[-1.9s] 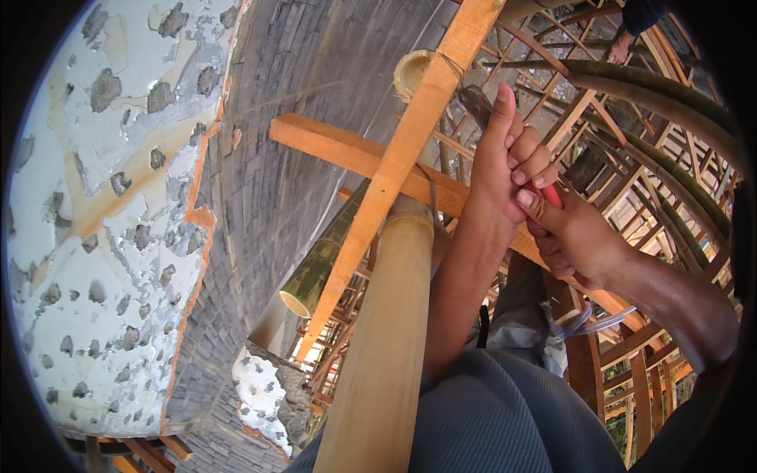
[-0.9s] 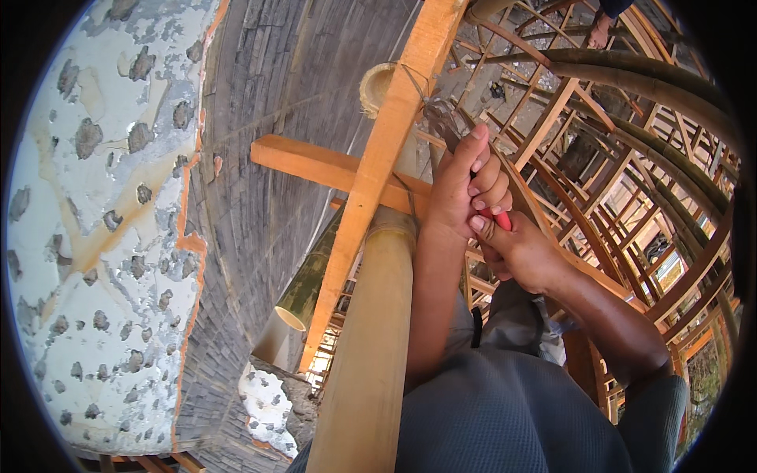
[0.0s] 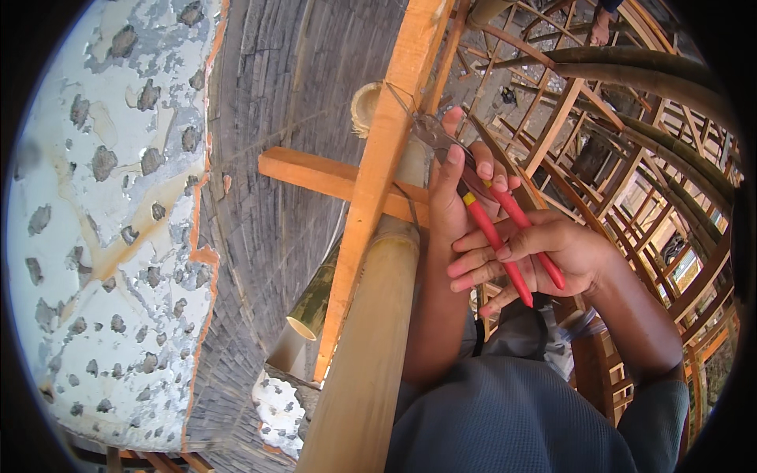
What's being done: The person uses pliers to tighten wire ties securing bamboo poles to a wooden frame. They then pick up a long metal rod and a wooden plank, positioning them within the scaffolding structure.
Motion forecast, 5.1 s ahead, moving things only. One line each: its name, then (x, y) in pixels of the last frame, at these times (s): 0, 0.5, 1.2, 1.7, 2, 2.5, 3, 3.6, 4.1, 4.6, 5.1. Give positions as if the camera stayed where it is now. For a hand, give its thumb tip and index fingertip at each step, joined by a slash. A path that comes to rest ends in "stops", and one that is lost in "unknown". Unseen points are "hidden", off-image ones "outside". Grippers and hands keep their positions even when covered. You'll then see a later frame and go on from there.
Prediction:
red-handled pliers: (483, 199) (490, 199) (494, 189) (477, 214) (482, 210) (481, 204) (482, 205) (478, 208) (498, 147) (502, 190) (503, 153)
left hand: (438, 146)/(455, 106) (426, 147)/(451, 92) (423, 141)/(451, 88) (424, 118)/(458, 146) (424, 106)/(462, 139) (434, 106)/(459, 146) (445, 109)/(467, 147) (439, 115)/(466, 154) (466, 98)/(475, 111) (496, 236)/(496, 213) (311, 239)/(301, 217)
right hand: (497, 251)/(461, 249) (522, 273)/(475, 246) (546, 251)/(483, 239) (489, 187)/(470, 255) (501, 167)/(492, 250) (498, 181)/(501, 257) (484, 183)/(492, 251) (478, 192)/(495, 253) (511, 166)/(524, 163) (513, 214)/(541, 240) (529, 185)/(538, 179)

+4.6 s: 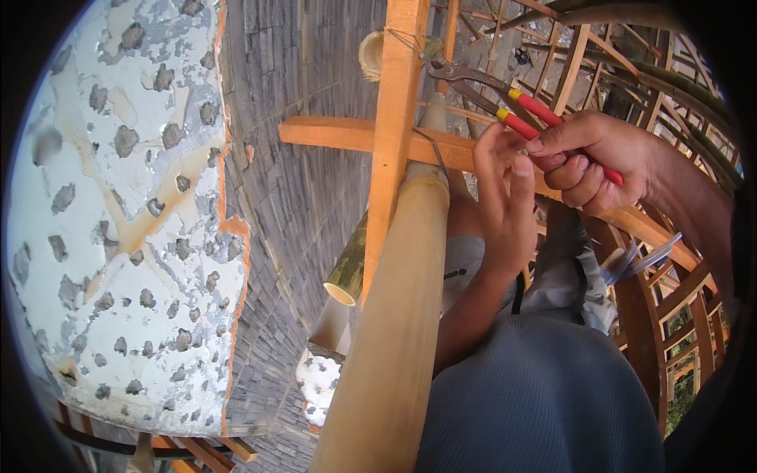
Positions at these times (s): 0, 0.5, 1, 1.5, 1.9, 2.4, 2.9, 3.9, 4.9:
red-handled pliers: (518, 111) (516, 87) (520, 80) (524, 80) (542, 108) (519, 56) (509, 41) (506, 47) (463, 11)
left hand: (522, 161)/(519, 142) (337, 192)/(325, 172) (417, 109)/(392, 112) stops
right hand: (534, 135)/(567, 158) (547, 114)/(556, 109) (539, 107)/(562, 107) (545, 94)/(543, 109) (578, 144)/(545, 109) (582, 55)/(531, 42) (520, 46)/(449, 18) (565, 64)/(533, 37) (509, 9)/outside

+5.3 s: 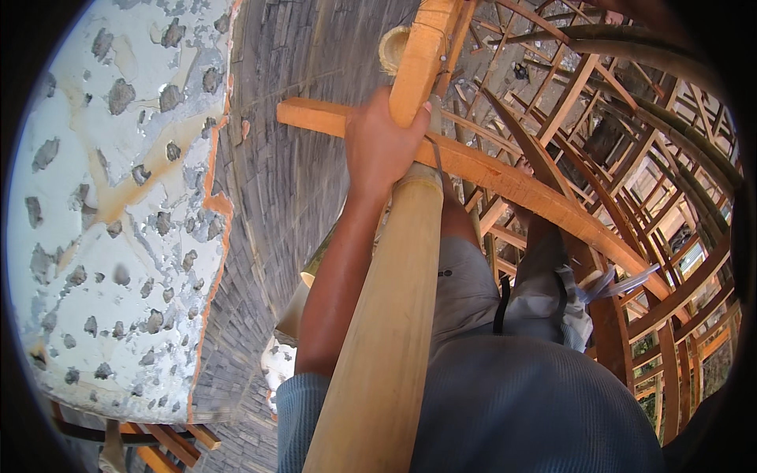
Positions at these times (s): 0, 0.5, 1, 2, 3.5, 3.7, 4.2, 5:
red-handled pliers: (526, 11) outside (594, 120) (484, 48) (588, 288) (575, 369) (526, 410) (593, 467)
long wooden plank: (409, 95) (409, 95) (409, 95) outside (452, 144) (452, 144) (370, 227) (393, 162)
wire tie: (433, 31) (437, 6) hidden hidden hidden hidden hidden hidden
left hand: (424, 109)/(400, 107) (423, 39)/(404, 23) (357, 44)/(369, 41) (380, 22)/(397, 30) (370, 211)/(344, 192) (370, 271)/(338, 271) (363, 276)/(350, 261) (364, 273)/(352, 260)
right hand: (557, 9)/outside (602, 18)/outside (603, 146)/(600, 139) (452, 63)/(460, 54) (551, 280)/(549, 270) (550, 363)/(538, 318) outside/(501, 449) (564, 464)/(569, 429)

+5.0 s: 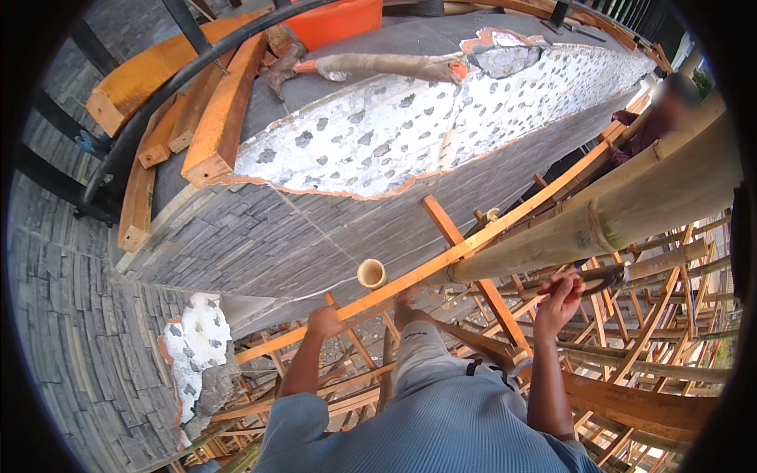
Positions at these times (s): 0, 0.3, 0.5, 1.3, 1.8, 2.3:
red-handled pliers: (580, 284) (493, 272) (486, 92) (441, 16) outside outside
long wooden plank: (467, 246) (468, 247) (474, 243) (462, 253) (487, 237) (539, 226)
left hand: (345, 322)/(338, 310) (345, 321)/(339, 309) (348, 321)/(340, 310) (348, 327)/(341, 316) (347, 315)/(335, 299) (496, 217)/(511, 201)
right hand: (570, 278)/(562, 278) (474, 288)/(473, 289) (493, 124)/(497, 104) (429, 18)/(443, 21) (374, 180)/(371, 149) (577, 311)/(571, 310)

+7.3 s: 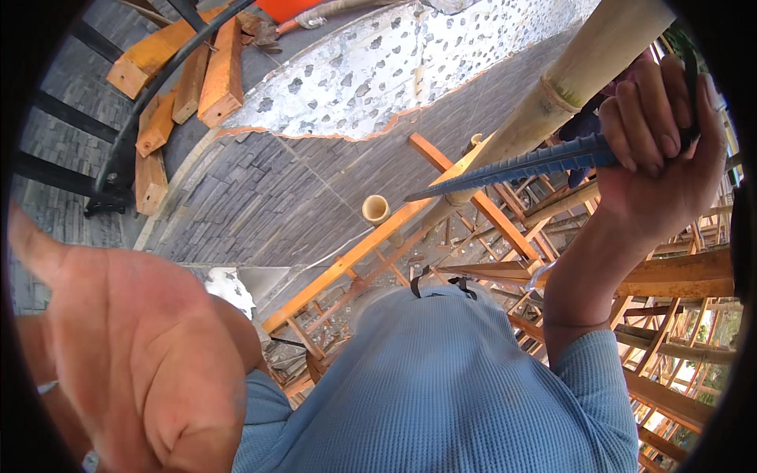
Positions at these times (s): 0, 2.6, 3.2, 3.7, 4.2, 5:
long wooden plank: (402, 216) (407, 207) (402, 222) (417, 205) (427, 203) (431, 199)
blue ribbed metal rod: (556, 158) hidden hidden (349, 192) (320, 132) (334, 148)

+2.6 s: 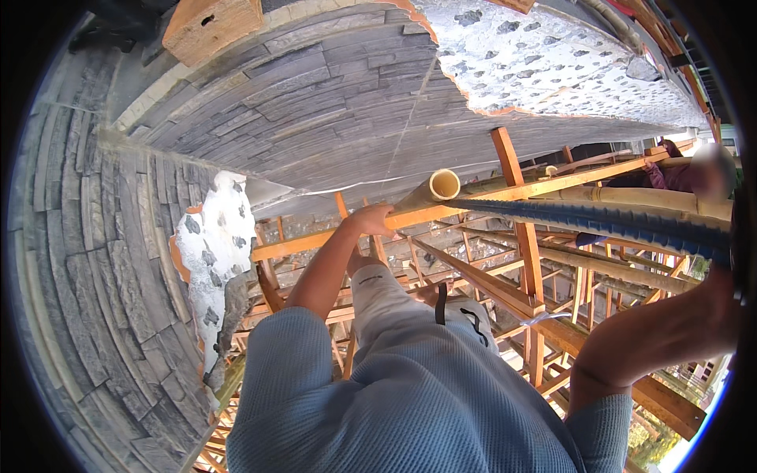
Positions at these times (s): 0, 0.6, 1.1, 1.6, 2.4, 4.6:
long wooden plank: (473, 201) (456, 210) (482, 204) (491, 207) (495, 205) (499, 193)
blue ribbed metal rod: hidden hidden (616, 274) (541, 119) (574, 168) hidden
left hand: (394, 234)/(394, 212) (391, 235)/(388, 210) (392, 237)/(388, 220) (394, 242)/(386, 233) (392, 240)/(386, 228) (319, 260)/(314, 240)

